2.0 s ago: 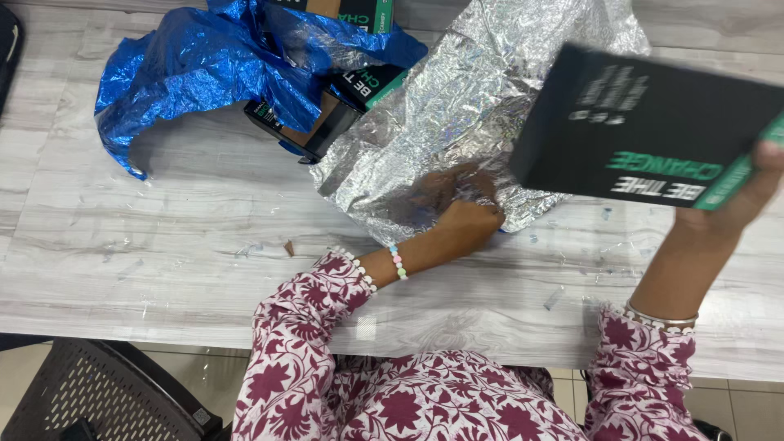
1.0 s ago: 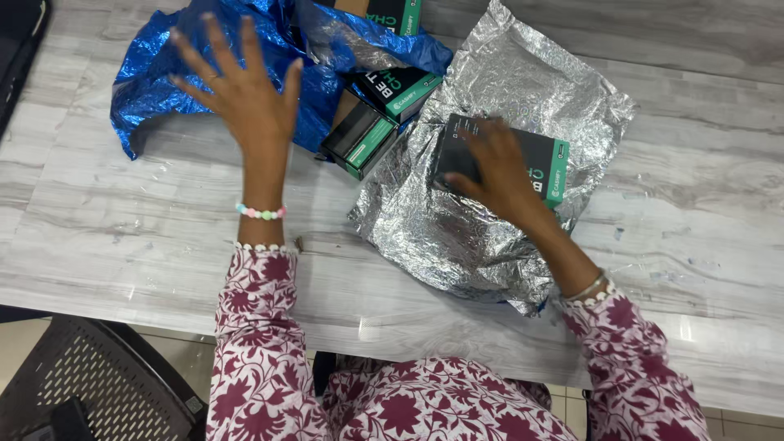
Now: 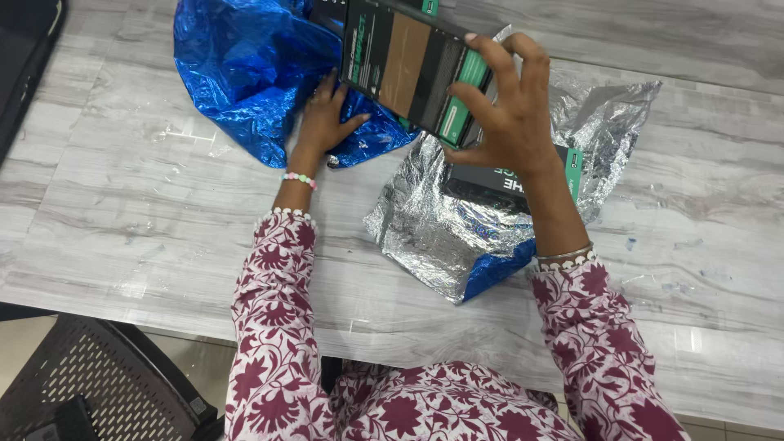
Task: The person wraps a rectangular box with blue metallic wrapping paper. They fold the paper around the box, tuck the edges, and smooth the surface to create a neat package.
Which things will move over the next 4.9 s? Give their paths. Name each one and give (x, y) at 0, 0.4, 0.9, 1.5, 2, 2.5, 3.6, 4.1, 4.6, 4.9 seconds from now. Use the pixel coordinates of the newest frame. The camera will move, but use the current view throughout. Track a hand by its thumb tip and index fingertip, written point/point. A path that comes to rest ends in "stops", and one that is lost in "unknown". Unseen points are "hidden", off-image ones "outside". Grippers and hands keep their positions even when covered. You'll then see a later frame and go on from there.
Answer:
black and green box: (512, 175) (512, 175) (510, 168) (599, 131) (533, 167) (495, 191) (483, 208) (486, 207) (497, 195) (497, 195)
blue and silver wrapping sheet: (502, 178) (502, 178) (506, 173) (501, 164) (497, 195) (496, 203) (486, 199) (490, 200) (492, 192) (496, 163)
crumpled blue foil sheet: (270, 80) (277, 109) (283, 115) stops
black box with scuffed brown tape: (410, 67) (328, 65) (322, 81) stops
left hand: (364, 115)/(344, 77) (389, 137)/(366, 115) (440, 155)/(454, 127) (461, 220)/(445, 168) (488, 300)/(491, 242) (485, 301)/(475, 246) (468, 354)/(492, 284) (399, 323)/(416, 304) (422, 297)/(424, 288) (440, 210)/(449, 202)
right hand: (450, 140)/(453, 94) (375, 118)/(356, 88) (499, 205)/(500, 134) (592, 191)/(622, 116) (596, 166)/(564, 164) (482, 233)/(482, 176) (488, 250)/(481, 195) (487, 250)/(479, 194) (507, 266)/(494, 215) (538, 272)/(533, 229)

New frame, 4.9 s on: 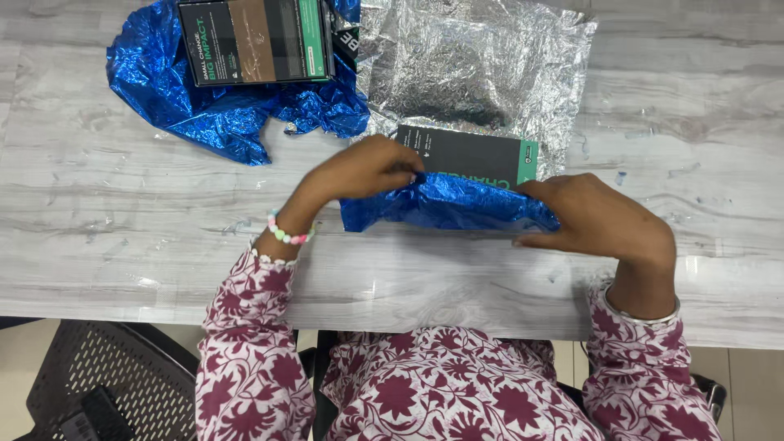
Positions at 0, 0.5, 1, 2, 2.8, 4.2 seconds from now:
left hand: (410, 181)/(420, 171) (410, 126)/(412, 119) (433, 119)/(428, 94) (483, 186)/(481, 130) (481, 185)/(474, 130) (483, 172)/(463, 111)
right hand: (520, 239)/(514, 191) (525, 161)/(524, 139) (524, 143)/(525, 142) (463, 181)/(473, 125) (455, 146)/(465, 93) (511, 112)/(520, 109)

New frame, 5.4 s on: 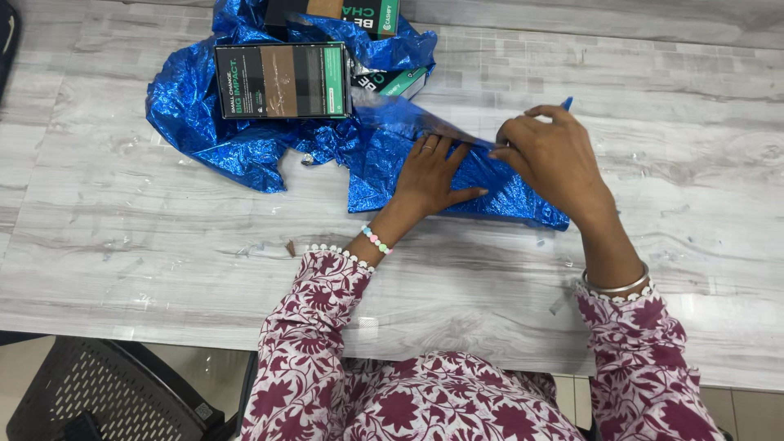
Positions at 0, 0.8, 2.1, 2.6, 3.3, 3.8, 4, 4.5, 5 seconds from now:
blue and silver wrapping sheet: (463, 165) (465, 174) (464, 183) (462, 182) (464, 184) (462, 185) (462, 186) (459, 183) (454, 185)
left hand: (485, 194)/(467, 138) (479, 198)/(461, 175) (488, 199)/(494, 176) (485, 217)/(466, 143) (489, 220)/(462, 141) (488, 219)/(462, 140) (484, 221)/(463, 140) (451, 220)/(435, 144) (413, 234)/(370, 153)
right hand: (492, 149)/(506, 140) (486, 197)/(498, 189) (473, 227)/(473, 221) (493, 254)/(497, 240) (542, 135)/(558, 142) (563, 140)/(589, 117) (507, 157)/(524, 107) (450, 196)/(479, 134) (444, 212)/(475, 136)

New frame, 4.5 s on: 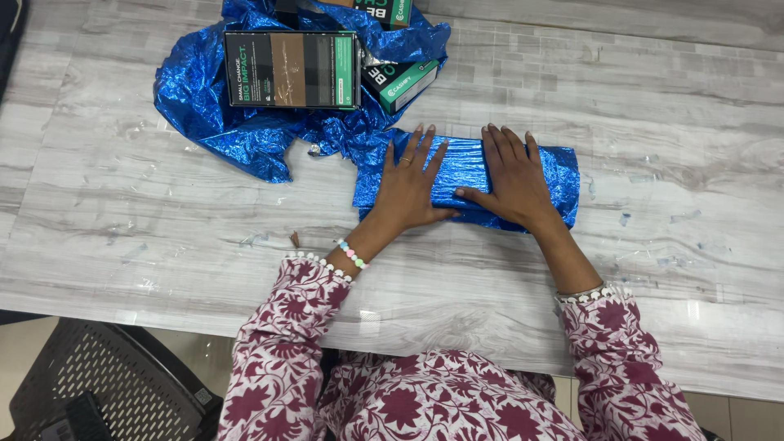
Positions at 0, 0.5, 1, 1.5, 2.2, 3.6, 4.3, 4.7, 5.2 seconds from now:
blue and silver wrapping sheet: (466, 181) (460, 182) (461, 184) (465, 192) (475, 157) (462, 185) (454, 184) stops
left hand: (456, 218)/(443, 141) (417, 231)/(377, 148) (468, 218)/(455, 153) (468, 219)/(455, 159) (476, 169)/(453, 143) (439, 164)/(439, 152) (451, 225)/(435, 148) stops
right hand: (456, 194)/(487, 131) (449, 210)/(483, 134) (463, 213)/(482, 138) (499, 227)/(489, 158) (522, 184)/(518, 145) (488, 190)/(498, 151) (470, 223)/(497, 153) (610, 126)/(619, 109) (614, 143)/(622, 141)

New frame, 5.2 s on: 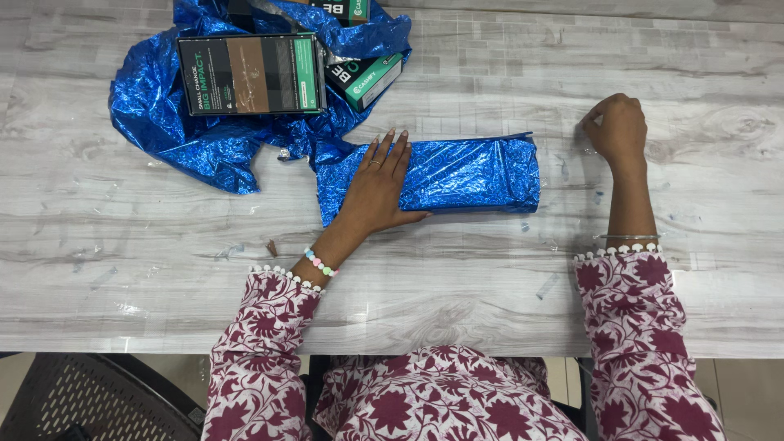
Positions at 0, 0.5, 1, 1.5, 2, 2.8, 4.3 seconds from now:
piece of clear tape: hidden (559, 149) (445, 148) (446, 167) (446, 133) (439, 158) (438, 141)
right hand: (584, 126)/(590, 123) (566, 150)/(560, 142) (447, 144)/(444, 143) (453, 149)/(449, 149) (447, 138)/(445, 133) (448, 165)/(437, 149) (439, 149)/(437, 139)

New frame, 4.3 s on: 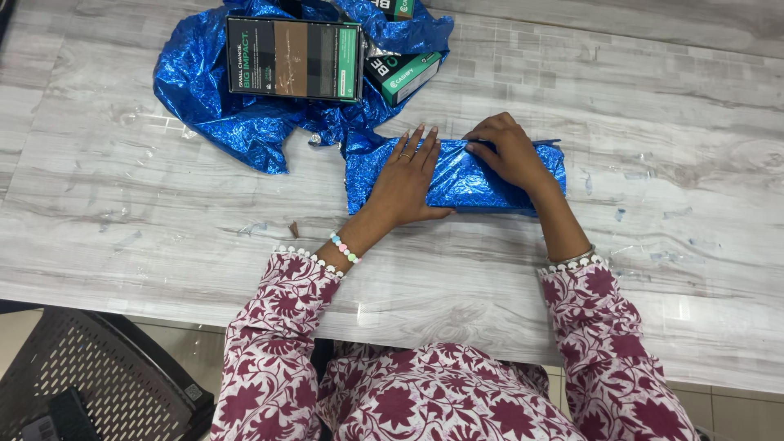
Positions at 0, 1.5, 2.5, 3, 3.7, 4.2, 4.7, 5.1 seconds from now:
piece of clear tape: hidden (615, 159) (513, 159) (518, 169) (506, 145) (509, 158) hidden hidden
left hand: (451, 213)/(435, 141) (489, 213)/(478, 139) (502, 209)/(513, 122) (502, 208)/(512, 125) (505, 214)/(504, 112) (504, 211)/(509, 121) (507, 208)/(511, 145) (511, 203)/(524, 155)
right hand: (468, 150)/(466, 140) (619, 160)/(624, 155) (525, 176)/(511, 157) (531, 188)/(519, 167) (509, 155)/(511, 143) (511, 171)/(509, 156) (577, 154)/(576, 148) (636, 152)/(652, 151)

